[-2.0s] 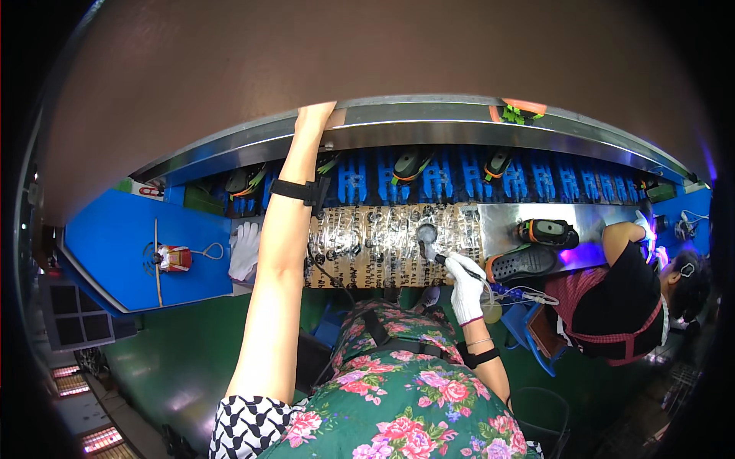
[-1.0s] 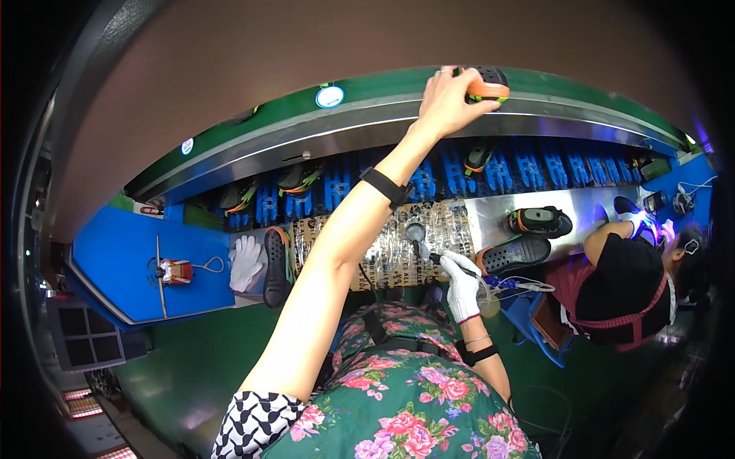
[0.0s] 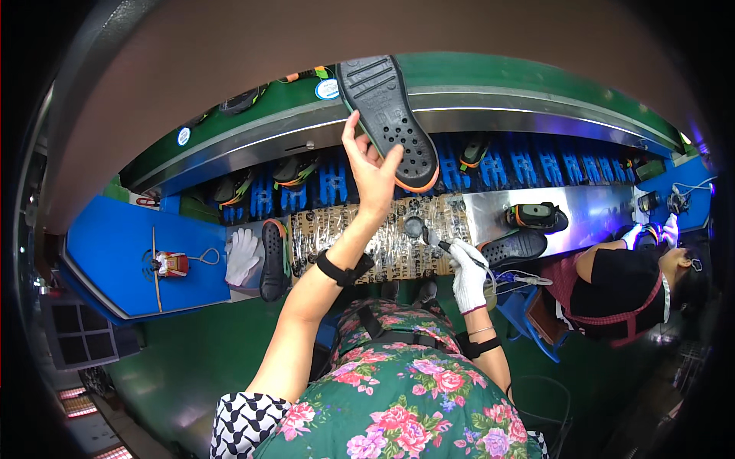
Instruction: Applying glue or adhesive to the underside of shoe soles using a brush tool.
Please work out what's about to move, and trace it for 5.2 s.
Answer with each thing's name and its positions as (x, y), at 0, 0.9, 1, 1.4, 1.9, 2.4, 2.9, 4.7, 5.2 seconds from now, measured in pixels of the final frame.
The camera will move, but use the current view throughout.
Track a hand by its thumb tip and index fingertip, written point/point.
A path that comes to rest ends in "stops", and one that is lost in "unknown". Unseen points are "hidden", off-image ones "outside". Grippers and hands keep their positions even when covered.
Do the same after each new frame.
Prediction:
glue brush with feed tube: (448, 248) (411, 238) (406, 241) (405, 237) (390, 240) (401, 227) (379, 258) (408, 265) (405, 279)
black shoe sole with orange and green trim: (388, 124) (385, 249) (384, 248) (383, 248) (382, 250) (380, 241) (378, 223) (383, 199) (383, 199)
left hand: (401, 147)/(353, 114) (379, 274)/(401, 250) (349, 242)/(393, 236) (332, 230)/(390, 226) (340, 240)/(394, 230) (330, 231)/(389, 220) (325, 231)/(391, 240) (334, 201)/(400, 199) (334, 197)/(398, 204)
right hand: (455, 250)/(456, 241) (417, 253)/(421, 233) (409, 254)/(414, 235) (408, 254)/(412, 244) (400, 262)/(400, 253) (398, 265)/(396, 249) (380, 277)/(379, 260) (412, 285)/(413, 275) (411, 296)/(415, 285)

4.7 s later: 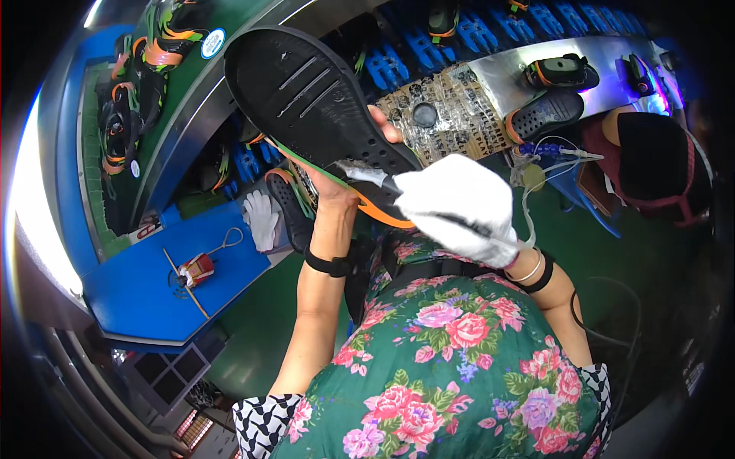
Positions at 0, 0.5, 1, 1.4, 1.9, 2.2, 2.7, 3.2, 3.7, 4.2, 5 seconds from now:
glue brush with feed tube: (400, 188) (401, 208) (419, 195) (417, 206) (427, 204) (430, 207) (421, 219) (416, 227) (441, 211) (426, 231) (455, 203)
black shoe sole with orange and green trim: (322, 120) (319, 121) (313, 115) (309, 110) (301, 103) (299, 101) (307, 96) (318, 98) (306, 106) (310, 105) (322, 92)
left hand: (279, 147)/(363, 103) (276, 143)/(362, 110) (263, 143)/(366, 104) (280, 134)/(367, 109) (275, 128)/(367, 101) (277, 122)/(368, 97) (252, 128)/(378, 83) (275, 132)/(377, 88) (256, 127)/(375, 88) (260, 145)/(383, 96) (300, 113)/(395, 93)
right hand: (415, 211)/(409, 201) (419, 225)/(415, 214) (433, 215)/(430, 205) (433, 224)/(428, 210) (436, 226)/(436, 215) (441, 227)/(441, 217) (436, 251)/(423, 243) (439, 260)/(422, 251) (453, 250)/(442, 241) (452, 268)/(432, 258) (463, 227)/(465, 216)

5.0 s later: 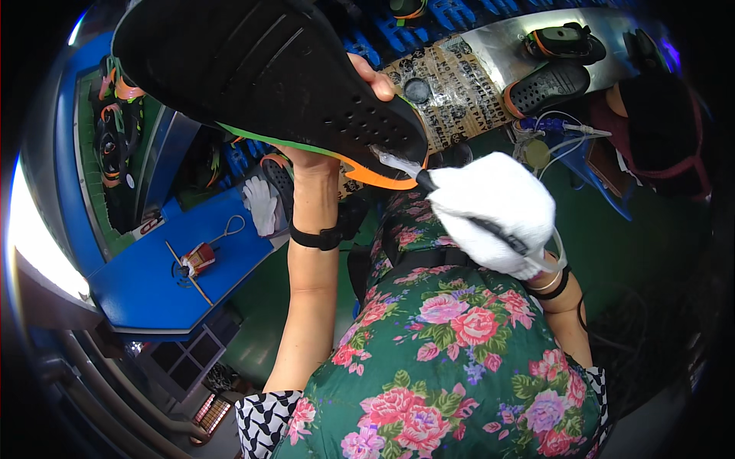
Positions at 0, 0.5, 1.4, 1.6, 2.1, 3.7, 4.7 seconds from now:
glue brush with feed tube: (432, 184) (412, 209) (407, 195) (414, 185) (423, 201) (383, 84) (366, 152)
black shoe sole with orange and green trim: (276, 80) (335, 76) (408, 89) (406, 91) (413, 109) (397, 117) (334, 77)
left hand: (255, 105)/(355, 70) (240, 93)/(376, 55) (330, 51)/(412, 61) (339, 50)/(413, 62) (370, 56)/(424, 90) (360, 129)/(419, 110) (293, 105)/(375, 53)
right hand: (444, 210)/(441, 198) (435, 227)/(425, 219) (431, 217)/(417, 209) (436, 211)/(425, 203) (437, 205)/(427, 196) (408, 142)/(371, 110) (390, 175)/(366, 162)

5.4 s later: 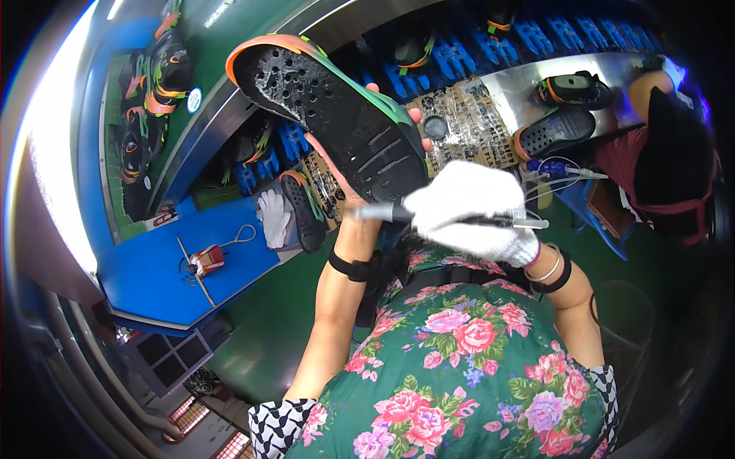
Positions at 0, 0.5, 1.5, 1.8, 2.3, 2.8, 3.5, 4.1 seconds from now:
glue brush with feed tube: (411, 215) (407, 230) (404, 216) (404, 228) (436, 124) (424, 232) (481, 167) (453, 170)
black shoe sole with orange and green trim: (339, 124) (357, 115) (414, 117) (388, 114) (397, 138) (345, 115) (248, 163) (192, 63)
left hand: (300, 139)/(375, 88) (303, 135)/(382, 84) (329, 126)/(387, 116) (326, 115)/(393, 102) (351, 142)/(404, 129) (298, 126)/(372, 101) (227, 203)/(277, 172) (158, 109)/(199, 51)
right hand: (427, 229)/(423, 220) (418, 251)/(407, 244) (421, 237)/(408, 230) (420, 235)/(415, 226) (434, 151)/(418, 137) (434, 235)/(425, 220) (491, 167)/(486, 156) (460, 171)/(454, 160)

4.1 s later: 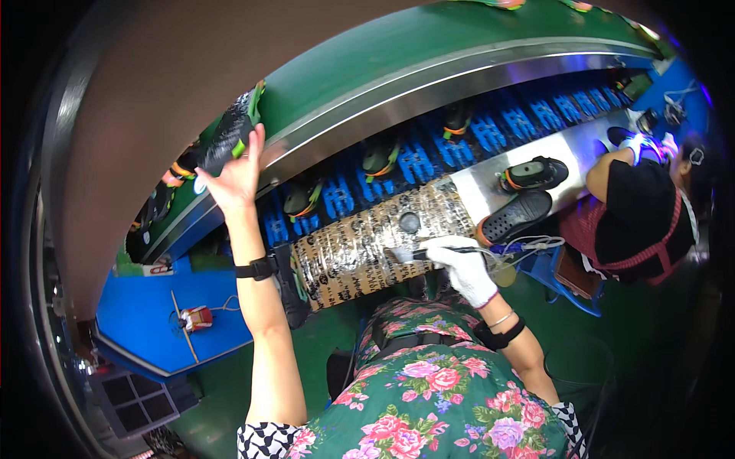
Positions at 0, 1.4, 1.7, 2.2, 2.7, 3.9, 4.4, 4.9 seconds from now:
glue brush with feed tube: (427, 254) (457, 248) (447, 241) (458, 251) (446, 245) (410, 246) (401, 242) (389, 218)
black shoe sole with orange and green trim: (230, 134) (224, 117) stops
black shoe sole with orange and green trim: (500, 3) outside outside outside (323, 83) (384, 260) (379, 259) (378, 254)
left hand: (193, 163)/(236, 124) outside/(465, 1) (445, 7)/outside (484, 19)/(471, 9) (255, 111)/(282, 104) (342, 251)/(400, 245) (333, 253)/(403, 251) (329, 250)/(383, 233)
right hand: (433, 254)/(428, 246) (463, 250)/(460, 242) (449, 243)/(447, 235) (463, 253)/(461, 244) (453, 244)/(449, 236) (417, 251)/(410, 236) (409, 249)/(406, 234) (406, 239)/(399, 222)

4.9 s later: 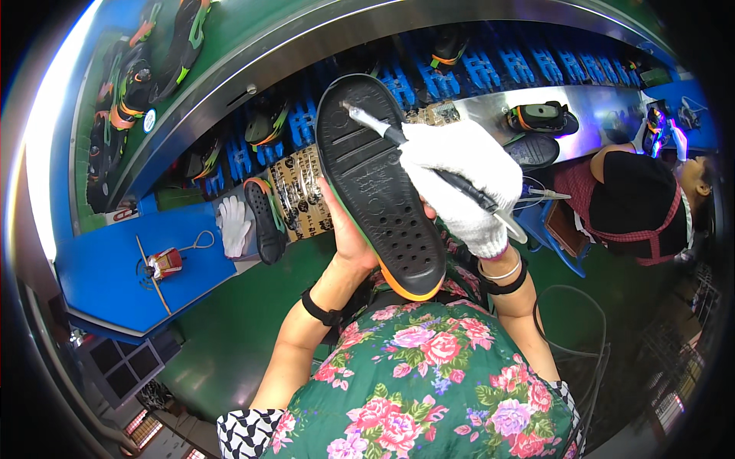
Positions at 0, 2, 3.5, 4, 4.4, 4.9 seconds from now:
glue brush with feed tube: (402, 140) (374, 220) (392, 199) (404, 192) (402, 202) (408, 203)
black shoe sole with orange and green trim: (377, 186) (355, 162) (324, 116) (321, 111) (318, 109) (318, 98)
left hand: (311, 182)/(383, 160) (302, 168)/(396, 171) (278, 133)/(363, 114) (268, 133)/(364, 114) (254, 139)/(365, 115) (270, 129)/(374, 110)
right hand: (421, 169)/(417, 146) (390, 241)/(379, 225) (406, 216)/(406, 206) (413, 213)/(416, 201) (414, 219)/(416, 210) (419, 218)/(421, 208)

